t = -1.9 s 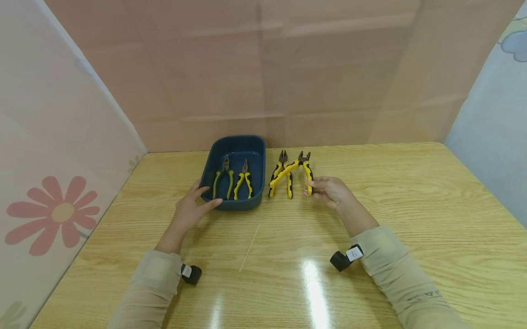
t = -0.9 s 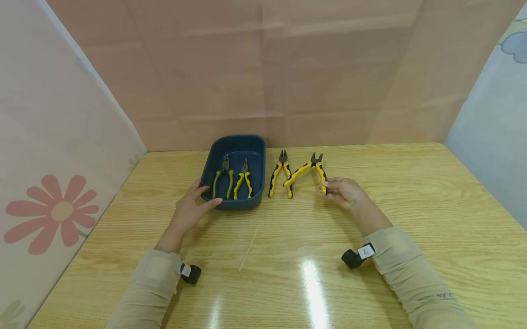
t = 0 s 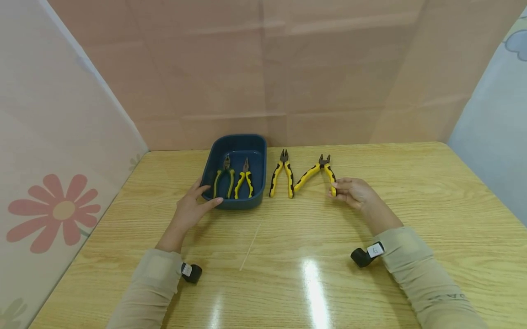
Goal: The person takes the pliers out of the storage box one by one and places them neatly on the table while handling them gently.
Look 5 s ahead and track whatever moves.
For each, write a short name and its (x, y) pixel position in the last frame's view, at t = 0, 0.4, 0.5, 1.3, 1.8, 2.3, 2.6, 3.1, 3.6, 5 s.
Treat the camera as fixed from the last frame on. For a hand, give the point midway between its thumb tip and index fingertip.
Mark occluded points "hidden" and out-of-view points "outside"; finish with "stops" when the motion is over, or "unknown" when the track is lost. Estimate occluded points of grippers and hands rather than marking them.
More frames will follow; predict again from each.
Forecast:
right hand: (338, 184) (339, 185) (339, 185) (339, 186) (338, 184) (336, 186) (336, 187) (338, 187) (340, 188) (317, 173)

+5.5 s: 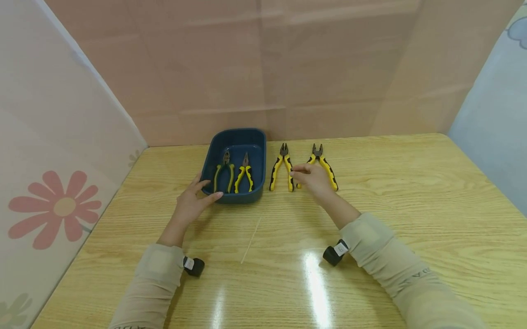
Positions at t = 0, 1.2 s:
right hand: (295, 171) (277, 171)

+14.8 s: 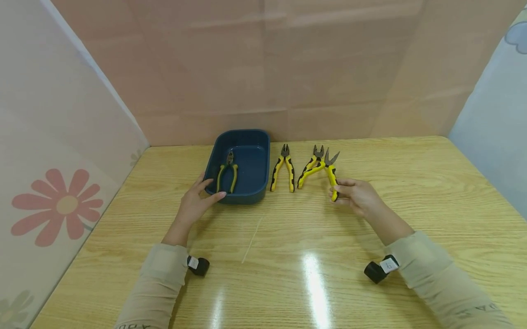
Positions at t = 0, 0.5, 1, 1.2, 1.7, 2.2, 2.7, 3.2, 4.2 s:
yellow and black needle-nose pliers: (328, 165) (336, 166) (345, 168) (351, 168) (363, 166) (367, 166) (364, 164) (360, 166) (356, 164)
right hand: (341, 184) (350, 184) (360, 187) (366, 186) (378, 186) (384, 185) (381, 181) (378, 181) (376, 182)

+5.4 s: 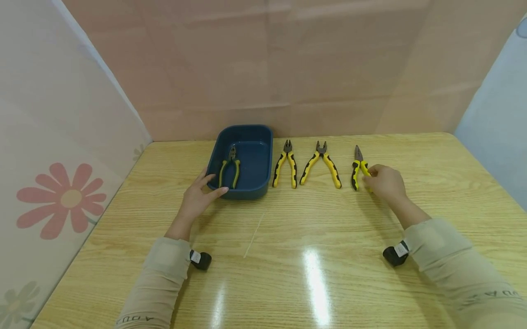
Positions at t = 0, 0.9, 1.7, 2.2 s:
right hand: (374, 175) (342, 172) (314, 174) (300, 173)

